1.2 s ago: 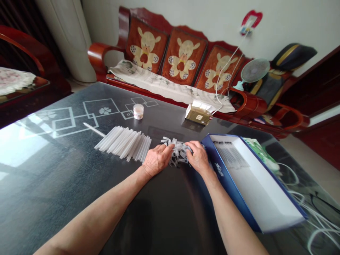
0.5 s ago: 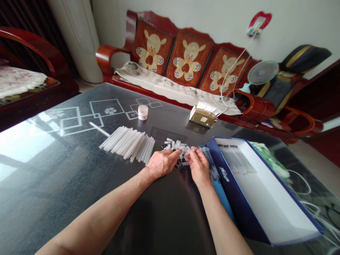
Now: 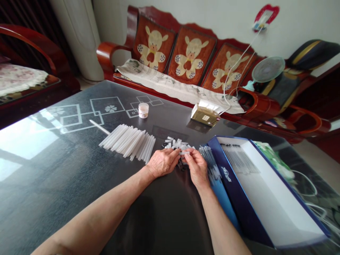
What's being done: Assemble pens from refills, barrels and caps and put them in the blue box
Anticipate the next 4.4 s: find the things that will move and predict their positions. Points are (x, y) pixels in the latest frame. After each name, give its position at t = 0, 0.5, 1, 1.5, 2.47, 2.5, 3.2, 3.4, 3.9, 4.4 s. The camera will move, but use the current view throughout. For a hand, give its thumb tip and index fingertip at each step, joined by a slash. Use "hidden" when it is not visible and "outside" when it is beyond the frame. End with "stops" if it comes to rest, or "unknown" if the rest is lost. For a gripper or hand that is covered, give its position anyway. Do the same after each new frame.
translucent white pen: (178, 153) (178, 154) (179, 154) (181, 158) (233, 159) (233, 159) hidden hidden hidden hidden
translucent white pen barrel: hidden hidden hidden hidden hidden hidden hidden (147, 158) (157, 157) (161, 156)
left hand: (179, 157)/(180, 150) (179, 158)/(177, 157) (179, 158)/(177, 159) (181, 163)/(184, 155) (168, 148)/(174, 141) (168, 148)/(174, 141) (168, 149)/(170, 147) (154, 144)/(153, 145) (159, 150)/(157, 149) (159, 155)/(161, 150)
right hand: (186, 154)/(186, 151) (187, 155)/(185, 151) (186, 155)/(184, 153) (184, 161)/(183, 160) (226, 161)/(225, 162) (225, 161)/(225, 163) (192, 173)/(188, 172) (191, 175)/(187, 175) stops

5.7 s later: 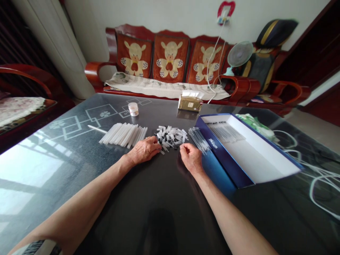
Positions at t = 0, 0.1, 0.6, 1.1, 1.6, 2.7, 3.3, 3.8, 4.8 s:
translucent white pen barrel: (160, 149) (162, 148) (161, 146) (157, 143) (157, 143) (159, 144) stops
thin pen refill: hidden hidden hidden hidden hidden (197, 136) (196, 136) (185, 129) (177, 138)
left hand: (160, 150)/(161, 149) (161, 150)/(162, 149) (175, 147)/(175, 144) (171, 140)/(170, 139) (170, 138)/(168, 137) (174, 141)/(172, 140) (174, 141)/(172, 140) (173, 140)/(172, 139) (175, 143)/(175, 141)
right hand: (183, 146)/(180, 148) (184, 145)/(182, 146) (185, 145)/(182, 143) (181, 146)/(175, 143) (198, 135)/(194, 133) (196, 140)/(196, 145) (196, 141)/(196, 144) (187, 135)/(186, 129) (179, 139)/(176, 138)

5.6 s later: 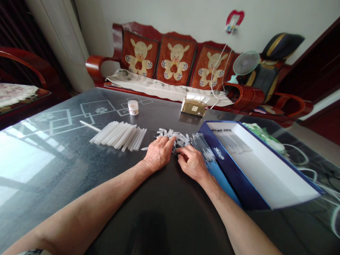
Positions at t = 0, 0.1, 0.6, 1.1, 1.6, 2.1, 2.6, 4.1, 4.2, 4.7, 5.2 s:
translucent white pen barrel: (157, 147) (157, 147) (160, 146) (161, 147) (162, 147) (163, 147) (162, 147) (174, 137) (176, 135) (163, 138) (162, 137)
small black end plug: (177, 152) (176, 153) (179, 145) (178, 147) (178, 147) (179, 148) (179, 149) hidden hidden hidden hidden
left hand: (171, 145)/(175, 138) (172, 145)/(175, 139) (176, 147)/(176, 144) (176, 150)/(176, 147) (176, 149)/(176, 147) (178, 151)/(178, 148) (178, 152)/(177, 150) (179, 149)/(178, 145) (175, 143)/(172, 146) (161, 129)/(164, 134) (162, 134)/(162, 131)
right hand: (180, 154)/(175, 152) (180, 157)/(174, 155) (182, 147)/(180, 144) (181, 148)/(179, 146) (180, 150)/(178, 146) (181, 149)/(180, 152) (181, 150)/(180, 151) (189, 143)/(185, 148) (192, 141)/(186, 146) (183, 147)/(178, 150) (173, 151)/(168, 149)

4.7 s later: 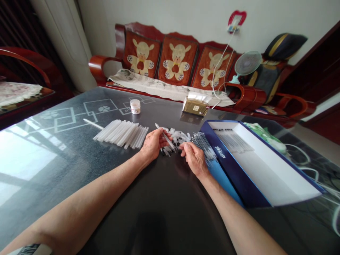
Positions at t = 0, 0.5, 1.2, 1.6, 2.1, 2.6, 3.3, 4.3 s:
translucent white pen barrel: (165, 137) (164, 135) (163, 134) (169, 138) (174, 142) (173, 141) (173, 143) (175, 144)
translucent pen cap: hidden hidden (171, 150) (183, 141) (185, 141) (180, 141) (177, 142) (178, 144)
left hand: (163, 128)/(166, 132) (164, 132)/(164, 130) (168, 138)/(167, 139) (171, 141)/(171, 138) (175, 146)/(175, 143) (174, 145)/(173, 144) (175, 146)/(170, 149) (174, 146)/(170, 149)
right hand: (185, 145)/(180, 148) (175, 149)/(170, 147) (174, 152)/(171, 150) (185, 144)/(183, 140) (189, 139)/(190, 139) (183, 142)/(184, 140) (181, 142)/(181, 139) (181, 141)/(180, 140)

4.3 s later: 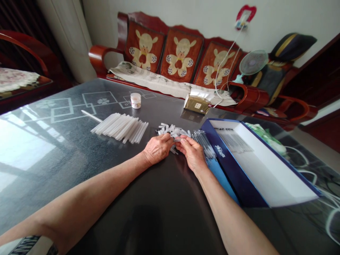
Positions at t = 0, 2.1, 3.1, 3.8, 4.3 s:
translucent white pen barrel: (175, 140) (238, 142) hidden hidden hidden
translucent white pen barrel: hidden hidden hidden (141, 139) (152, 134)
left hand: (174, 142)/(169, 146) (162, 131)/(168, 124) (153, 125)/(154, 124) (150, 130)/(148, 126) (153, 126)/(155, 121)
right hand: (181, 138)/(181, 137) (242, 137)/(243, 143) (186, 145)/(182, 144) stops

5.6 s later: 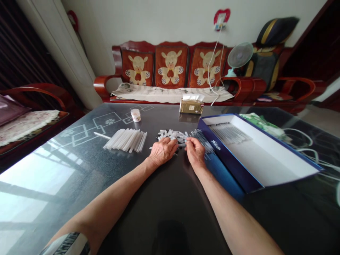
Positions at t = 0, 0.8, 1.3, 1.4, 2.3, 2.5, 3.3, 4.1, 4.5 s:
thin pen refill: hidden (196, 144) (201, 149) (194, 143) (180, 140) (177, 142) hidden hidden hidden
right hand: (188, 141)/(186, 140) (199, 147)/(200, 150) (196, 140)/(195, 141) (192, 137)/(192, 136) (187, 136)/(184, 138) (181, 138)/(180, 138) (179, 146)/(176, 145) (179, 142)/(180, 139) (177, 143)/(178, 140)

